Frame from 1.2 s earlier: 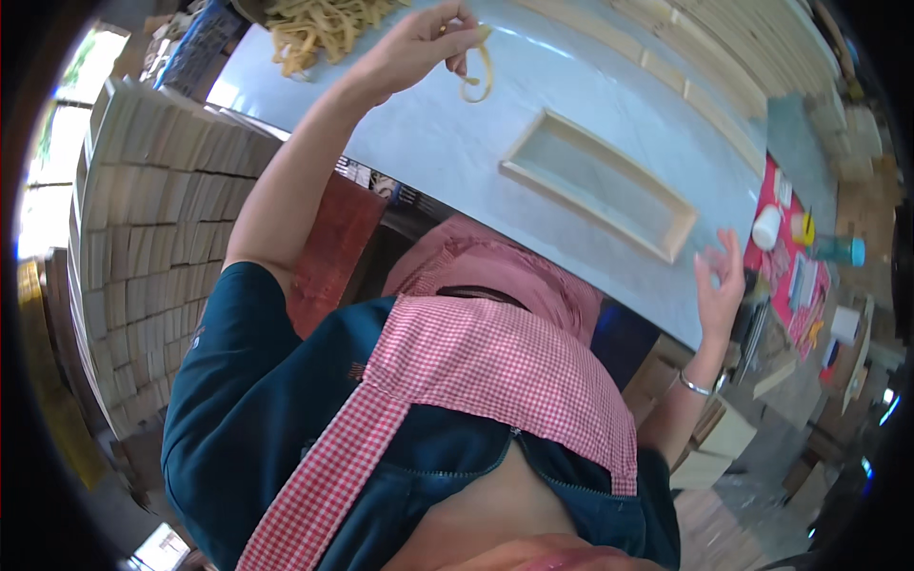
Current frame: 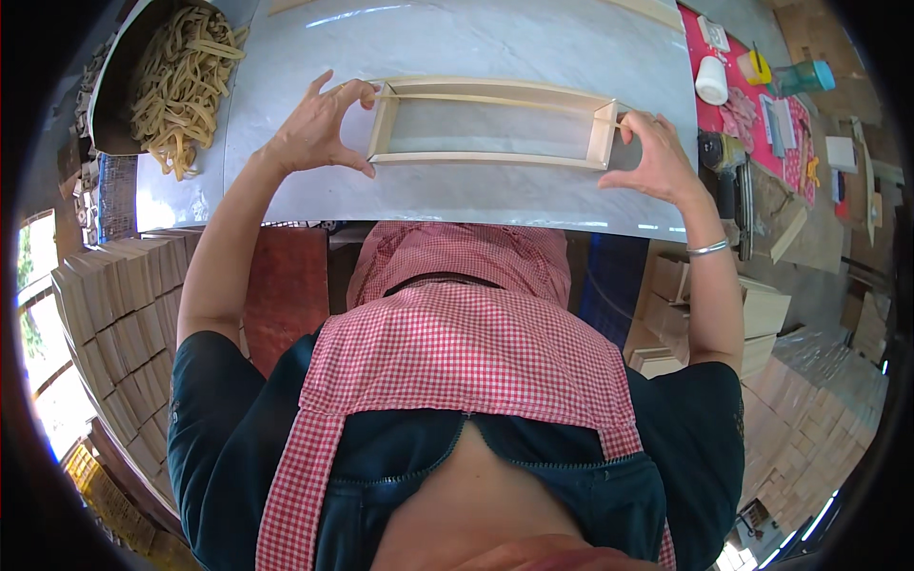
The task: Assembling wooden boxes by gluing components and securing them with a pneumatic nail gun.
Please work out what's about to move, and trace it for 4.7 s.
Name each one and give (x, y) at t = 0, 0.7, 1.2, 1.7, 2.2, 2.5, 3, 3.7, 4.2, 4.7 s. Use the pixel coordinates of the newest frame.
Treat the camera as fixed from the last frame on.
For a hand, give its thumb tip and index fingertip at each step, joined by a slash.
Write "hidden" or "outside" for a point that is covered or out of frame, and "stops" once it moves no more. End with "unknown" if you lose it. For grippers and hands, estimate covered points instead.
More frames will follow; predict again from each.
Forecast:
rectangular wooden box frame: (493, 123) (492, 121) (506, 100) (478, 124) (477, 126) (479, 123) (477, 119) stops
white glue bottle with red nozzle: (711, 80) (711, 80) (711, 80) (711, 80) (711, 80) (711, 80) (711, 80) (711, 80) (706, 70) (729, 59)
tan rubber band: (493, 100) (488, 154) (502, 56) hidden hidden hidden hidden hidden hidden hidden
left hand: (368, 172)/(365, 104) (377, 142)/(374, 129) (367, 113)/(381, 96) (354, 144)/(347, 92) (379, 173)/(370, 89) (378, 172)/(371, 91) (373, 173)/(365, 93) (366, 164)/(355, 80) (348, 165)/(334, 124) (308, 178)/(320, 190)
right hand: (603, 177)/(635, 150) (612, 148)/(613, 138) (639, 111)/(631, 100) (618, 159)/(625, 101) (589, 174)/(590, 89) (589, 164)/(591, 81) (583, 158)/(582, 79) (565, 161)/(579, 80) (688, 74)/(714, 69) (723, 64)/(745, 77)

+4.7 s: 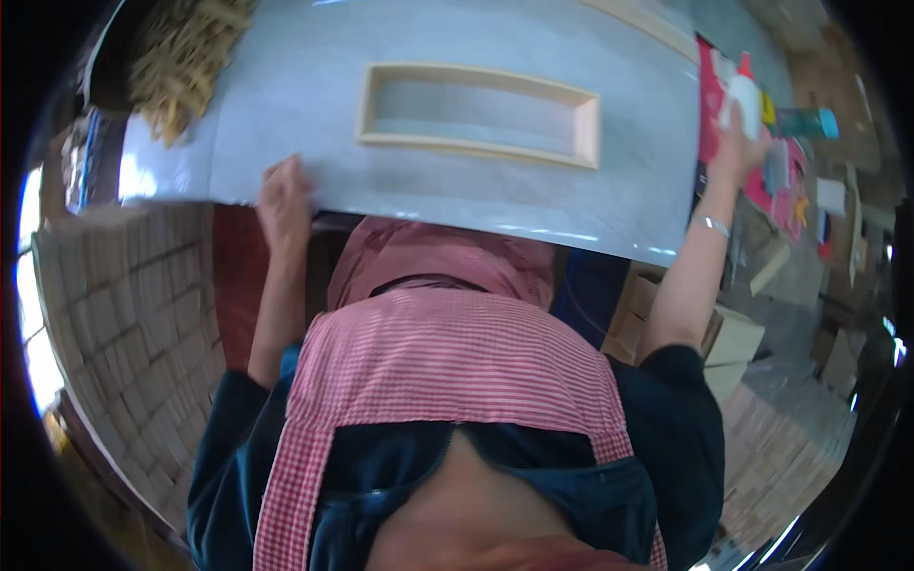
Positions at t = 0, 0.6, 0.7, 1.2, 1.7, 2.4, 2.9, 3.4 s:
white glue bottle with red nozzle: (743, 103) (478, 150) (463, 149) (452, 135) (448, 85) (543, 108) (626, 142) (656, 164)
left hand: (300, 160)/(311, 174) (384, 140)/(372, 113) (384, 139)/(373, 114) (386, 140)/(373, 116) (385, 142)/(374, 116) (382, 144)/(371, 116) (379, 142)/(367, 116) (374, 141)/(363, 115)
right hand: (736, 106)/(754, 122) (480, 169)/(522, 116) (462, 173)/(504, 114) (450, 155)/(486, 100) (445, 102)/(480, 54) (532, 122)/(579, 89) (611, 149)/(660, 134) (641, 169)/(689, 160)

